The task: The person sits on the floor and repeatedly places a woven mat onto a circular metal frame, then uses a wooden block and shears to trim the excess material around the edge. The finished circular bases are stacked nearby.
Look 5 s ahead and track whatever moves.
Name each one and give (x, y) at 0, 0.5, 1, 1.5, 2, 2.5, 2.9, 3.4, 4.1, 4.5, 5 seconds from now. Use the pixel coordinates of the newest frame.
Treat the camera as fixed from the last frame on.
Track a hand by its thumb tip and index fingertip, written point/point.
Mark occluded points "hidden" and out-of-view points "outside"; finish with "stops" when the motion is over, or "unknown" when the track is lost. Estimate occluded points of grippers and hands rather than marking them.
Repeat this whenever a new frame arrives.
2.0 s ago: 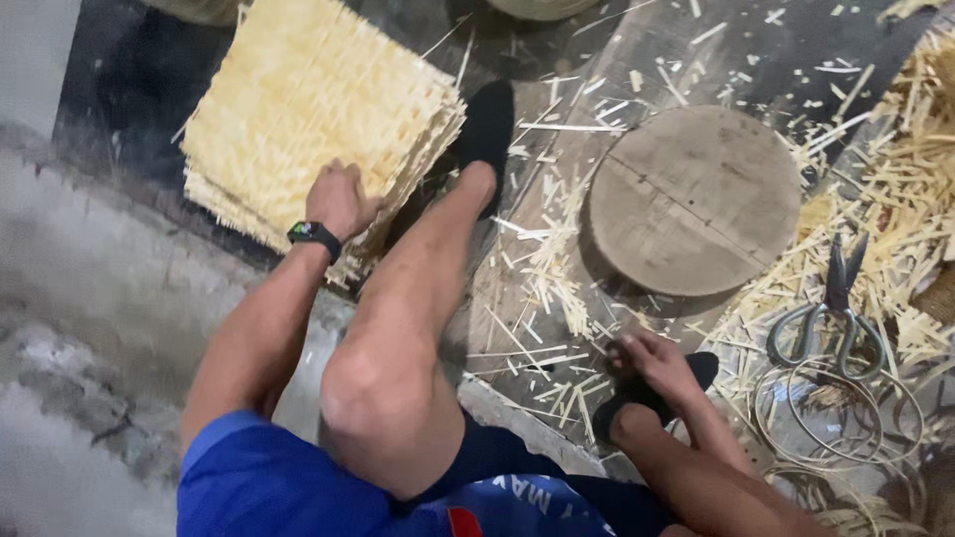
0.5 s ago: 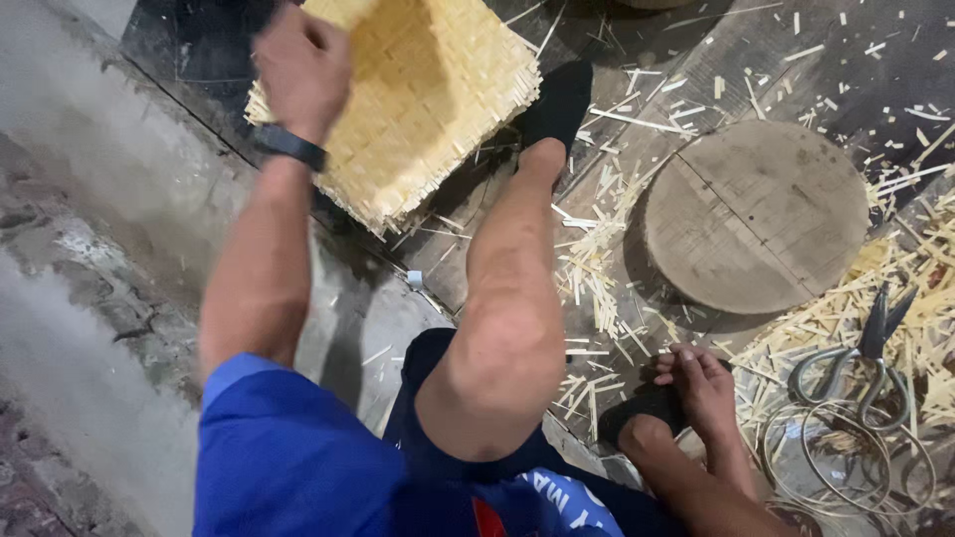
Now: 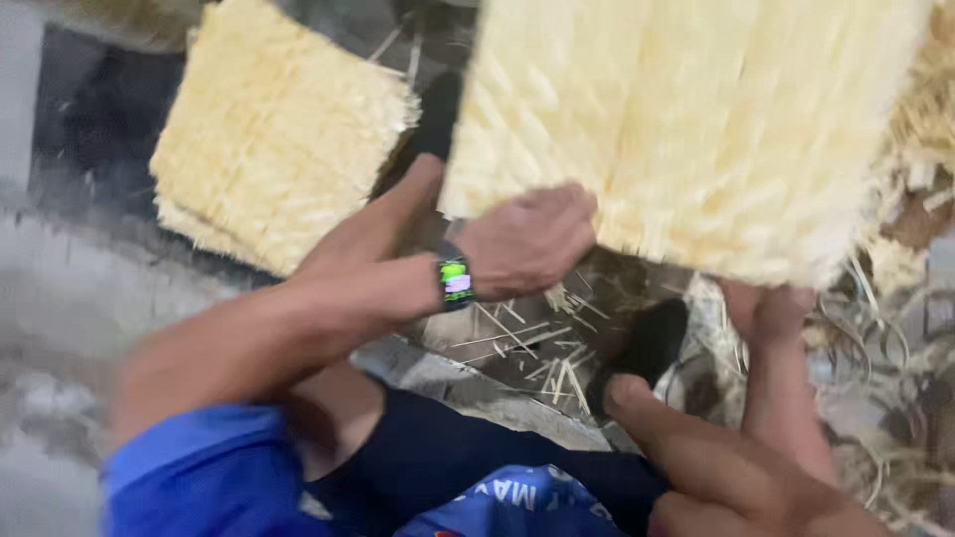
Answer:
woven bamboo mat: (686, 119) (678, 172) (683, 163) (734, 165) (678, 152) (681, 160) (707, 153) (689, 161) stops
bunch of small bamboo rings: (842, 377) (842, 377) (842, 377) (842, 377) (842, 377) (842, 377) (933, 421) (862, 370) outside outside outside
left hand: (557, 239)/(558, 221) (564, 150)/(539, 137) (560, 152)/(551, 148) (644, 242)/(646, 226) (571, 164)/(558, 142) (568, 158)/(543, 132) (578, 148)/(536, 102) (556, 126)/(521, 88) (526, 110)/(494, 79) (517, 98)/(486, 68) (537, 85)/(509, 53)
right hand: (753, 248)/(740, 253) (751, 237)/(760, 247) (660, 222)/(683, 183) (653, 229)/(675, 185) (701, 229)/(728, 189) (933, 418)/outside (950, 460)/outside (804, 378)/(854, 374) outside outside outside

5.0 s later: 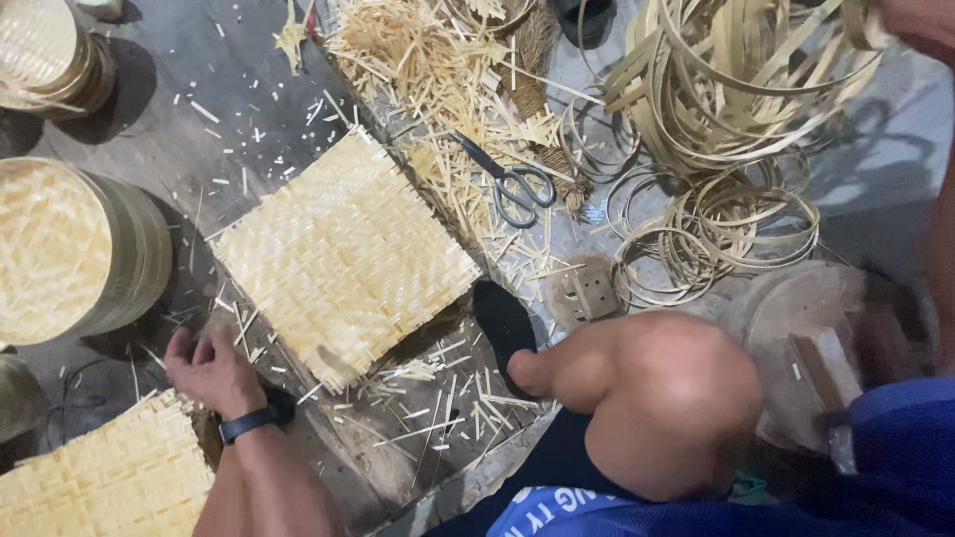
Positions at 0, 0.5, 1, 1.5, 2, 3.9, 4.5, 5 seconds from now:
large bamboo rim hoop: hidden (696, 81) (565, 199) (653, 143) (330, 206) (321, 273) (358, 385) (339, 332)
left hand: (223, 329)/(186, 335) (226, 339)/(200, 340) (225, 339)/(203, 335) (319, 275)/(297, 257) (212, 283)/(242, 237) (205, 350)/(249, 331) (184, 337)/(261, 379) (181, 345)/(248, 349)
right hand: (783, 66)/(794, 37) (573, 413)/(567, 397) outside (537, 181)/(541, 165) (428, 172)/(429, 179) (347, 168)/(351, 134) (287, 353)/(302, 307) (263, 289)/(270, 255)

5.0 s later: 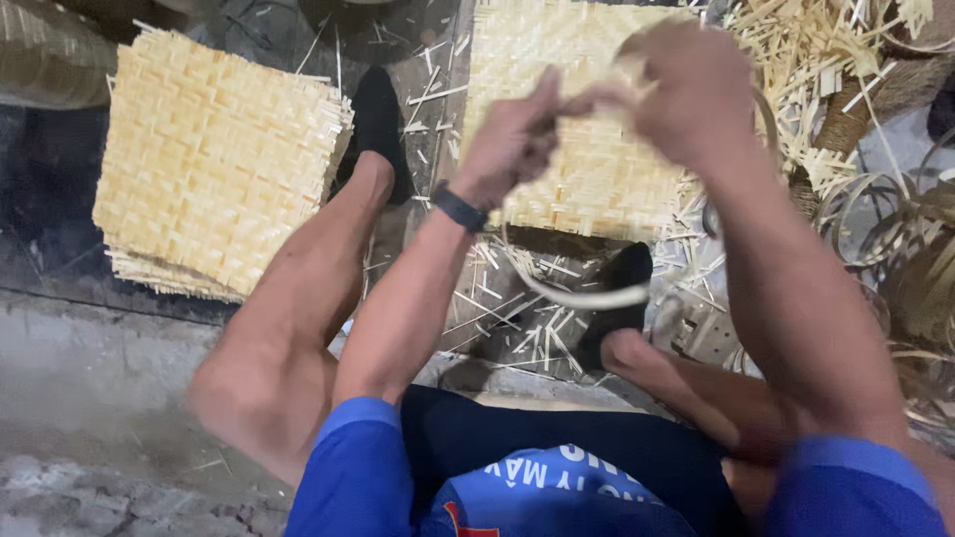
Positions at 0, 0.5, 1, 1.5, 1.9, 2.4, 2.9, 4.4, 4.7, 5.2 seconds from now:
woven bamboo mat: (582, 122) (582, 122) (582, 122) (582, 122) (582, 122) (582, 122) (582, 122) (598, 135) (597, 145) (587, 129)
large bamboo rim hoop: (634, 179) (620, 120) (601, 101) (585, 132) (590, 133) (590, 129) (589, 132) (600, 140) (595, 149) (593, 130)
left hand: (515, 66)/(538, 122) (461, 54)/(488, 84) (452, 42)/(460, 78) (488, 133)/(483, 121) (494, 134)/(486, 128) (496, 139)/(487, 133) (492, 142)/(485, 134) (607, 20)/(588, 42) (607, 31)/(587, 49) (512, 49)/(502, 61)
right hand: (614, 79)/(643, 54) (808, 77)/(752, 86) (763, 94)/(738, 109) (682, 140)/(691, 103) (688, 139)/(694, 128) (688, 134)/(695, 129) (683, 141)/(691, 137) (668, 46)/(668, 53) (682, 77)/(675, 108) (553, 12)/(580, 43)

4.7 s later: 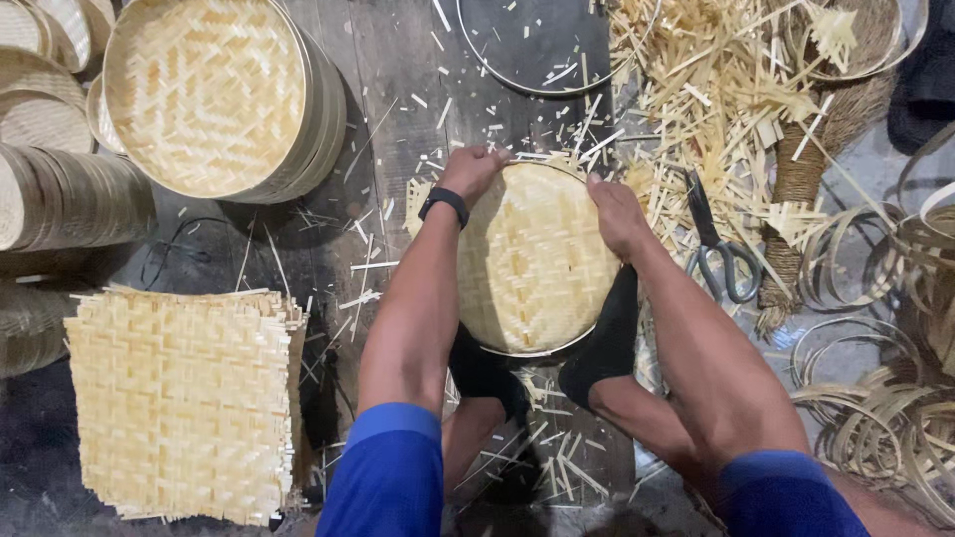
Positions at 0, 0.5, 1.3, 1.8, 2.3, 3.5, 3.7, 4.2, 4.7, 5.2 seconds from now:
woven bamboo mat: (534, 257) (512, 261) (515, 262) (515, 273) (523, 258) (544, 283) (545, 288) (543, 275) stops
round wooden mold block: hidden hidden hidden hidden (526, 255) (546, 288) (545, 292) (539, 273) stops
large bamboo rim hoop: (534, 258) (519, 258) (515, 263) (515, 273) (525, 257) (546, 289) (547, 292) (541, 274) stops
large metal shears: (715, 243) (715, 243) (715, 243) (715, 243) (715, 243) (715, 243) (696, 250) (667, 293) (634, 244) (648, 256)
left hand: (504, 156)/(493, 171) (416, 206)/(414, 210) (396, 258)/(383, 266) (396, 260)/(420, 264) (398, 257)/(410, 246) (557, 294)/(492, 269) (586, 255)/(497, 255) (598, 284)/(552, 238) (592, 293)/(552, 238) (577, 318)/(570, 253)
right hand: (592, 178)/(598, 200) (436, 180)/(476, 187) (646, 262)/(662, 227) (624, 234)/(607, 240) (645, 218)/(627, 235) (696, 254)/(709, 238) (696, 296)/(727, 272) (654, 316)/(679, 313) (652, 270)/(684, 261) (666, 269)/(681, 263)

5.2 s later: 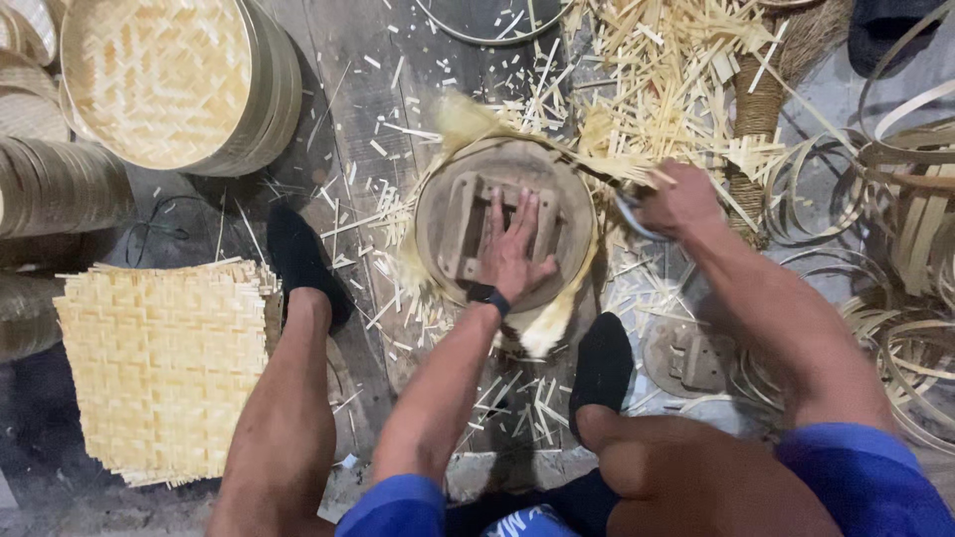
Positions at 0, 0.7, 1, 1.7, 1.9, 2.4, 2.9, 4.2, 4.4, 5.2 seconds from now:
woven bamboo mat: (507, 221) (507, 225) (506, 223) (504, 226) (507, 230) (502, 234) stops
large metal shears: (627, 194) (600, 182) (628, 190) (614, 174) (622, 180) (606, 182) (590, 172) (622, 200) (618, 195) (594, 177)
left hand: (551, 260)/(537, 192) (571, 224)/(510, 203) (570, 257)/(519, 205) (551, 282)/(530, 218) (549, 211)/(479, 201) (568, 230)/(497, 188) (559, 263)/(518, 194) (573, 261)/(526, 217) (568, 266)/(526, 215) (540, 311)/(533, 243)
right hand: (645, 206)/(661, 198) (609, 198)/(642, 181) (629, 205)/(650, 189) (638, 191)/(649, 183) (622, 203)/(642, 170) (606, 196)/(628, 170) (605, 193)/(630, 174) (621, 204)/(645, 186) (627, 203)/(649, 193) (627, 192)/(643, 187)

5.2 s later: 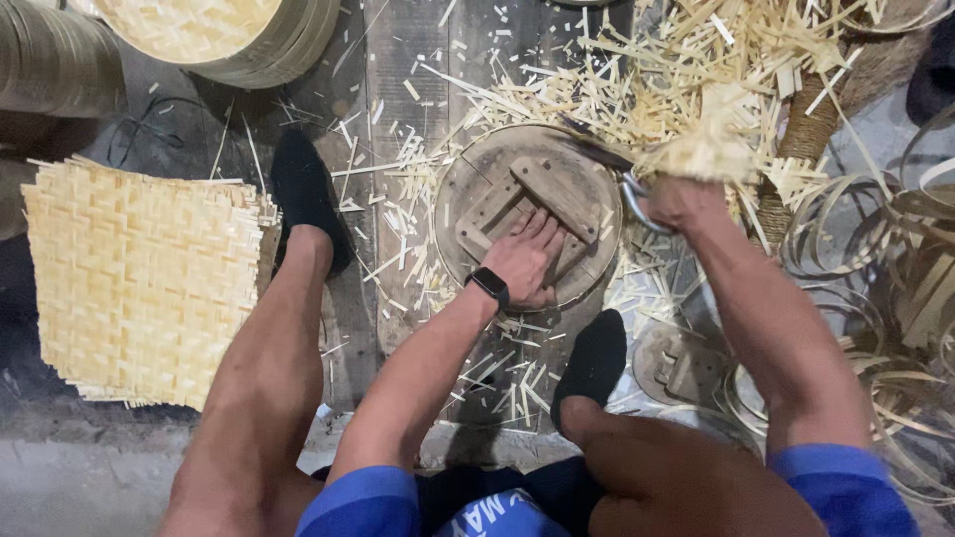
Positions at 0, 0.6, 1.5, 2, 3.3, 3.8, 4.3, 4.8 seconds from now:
woven bamboo mat: (527, 216) (534, 227) (548, 228) (528, 228) (527, 212) (574, 190) (473, 165) (509, 197)
round wooden mold block: (527, 216) (530, 227) (532, 235) (532, 235) (527, 210) (606, 235) (591, 233) (568, 224)
large bamboo rim hoop: (527, 216) (534, 227) (548, 228) (528, 228) (527, 212) (579, 201) (473, 165) (509, 197)
large metal shears: (624, 172) (638, 169) (703, 180) stops
left hand: (549, 296)/(556, 226) (533, 302)/(566, 246) (579, 135)/(579, 134) (470, 164)/(456, 167) (483, 276)/(476, 277) (506, 256)/(482, 216) (336, 128)/(350, 165) (539, 221)/(523, 181)
right hand: (654, 194)/(671, 192) (653, 190)/(670, 181) (616, 213)/(622, 219) (609, 253)/(613, 254) (584, 238)/(611, 210) (668, 219)/(620, 194) (625, 250)/(582, 235) (628, 274)/(627, 260)

